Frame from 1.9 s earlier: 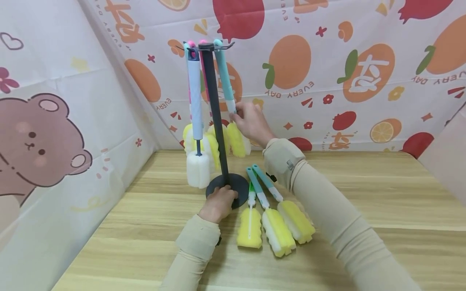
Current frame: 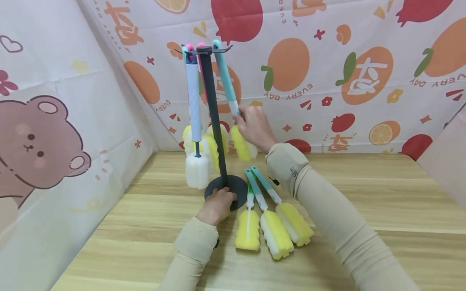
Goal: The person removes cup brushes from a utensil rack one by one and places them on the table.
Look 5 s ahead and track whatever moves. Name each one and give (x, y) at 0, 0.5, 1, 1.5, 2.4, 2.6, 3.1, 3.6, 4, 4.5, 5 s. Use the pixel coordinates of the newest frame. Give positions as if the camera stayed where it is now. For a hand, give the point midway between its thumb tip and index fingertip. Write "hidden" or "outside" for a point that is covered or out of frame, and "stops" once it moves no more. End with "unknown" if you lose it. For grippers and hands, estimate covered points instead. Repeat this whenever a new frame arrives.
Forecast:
teal-handled yellow sponge brush: (234, 104) (236, 104) (241, 106) (249, 110) (259, 116) (261, 116) (266, 121) (268, 124) (271, 127) (272, 133) (275, 139)
right hand: (221, 115) (223, 113) (228, 115) (236, 120) (245, 125) (247, 126) (252, 128) (254, 131) (257, 134) (258, 138) (262, 144)

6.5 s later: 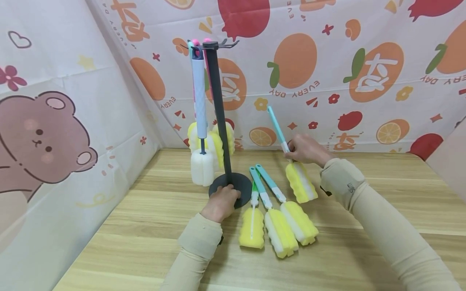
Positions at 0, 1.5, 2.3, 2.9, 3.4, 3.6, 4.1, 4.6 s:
teal-handled yellow sponge brush: (288, 154) (292, 167) (294, 173) (295, 179) (295, 182) (295, 183) (295, 186) (294, 190)
right hand: (274, 157) (279, 170) (281, 176) (282, 181) (283, 185) (282, 187) (282, 188) (282, 191)

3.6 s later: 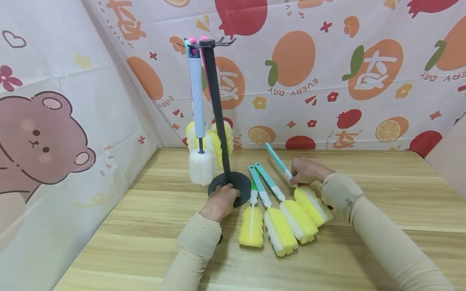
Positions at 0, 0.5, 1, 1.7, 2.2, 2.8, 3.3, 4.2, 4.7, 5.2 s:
teal-handled yellow sponge brush: (294, 182) (294, 184) (294, 189) (294, 191) stops
right hand: (281, 186) (281, 187) (281, 190) (284, 190) (282, 189) (281, 186) (281, 182) (277, 163) (277, 159) (285, 162)

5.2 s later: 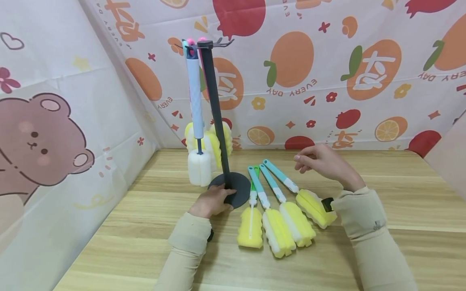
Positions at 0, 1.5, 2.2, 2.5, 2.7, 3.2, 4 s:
blue-handled white sponge brush: (197, 117) (201, 119) (211, 119) (212, 119) (212, 118) (228, 113) (234, 107)
right hand: (284, 162) (295, 163) stops

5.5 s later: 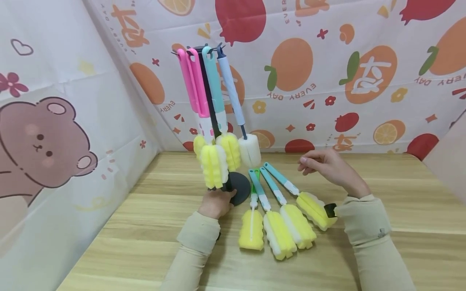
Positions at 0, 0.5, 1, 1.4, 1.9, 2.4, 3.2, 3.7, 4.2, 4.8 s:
blue-handled white sponge brush: (237, 110) (237, 109) (237, 109) (237, 109) (237, 109) (237, 109) (237, 109) (237, 108) (237, 108) (246, 104)
right hand: (288, 165) (286, 154) (279, 143) (272, 136) (264, 128) (258, 119) (242, 117) (226, 118) (226, 120) (232, 117)

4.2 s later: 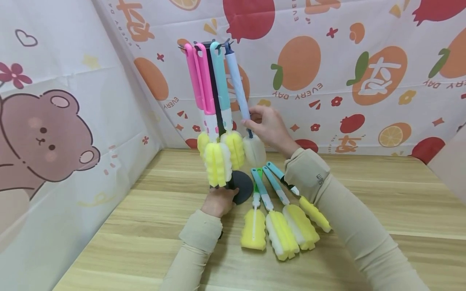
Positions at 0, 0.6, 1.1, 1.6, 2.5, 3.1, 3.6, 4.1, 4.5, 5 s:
blue-handled white sponge brush: (243, 106) (252, 103) (256, 107) (262, 111) (271, 118) (276, 123) (278, 128) (282, 133) (283, 138) (286, 142)
right hand: (231, 118) (238, 116) (243, 117) (249, 121) (258, 127) (264, 130) (266, 134) (269, 138) (271, 141) (272, 145)

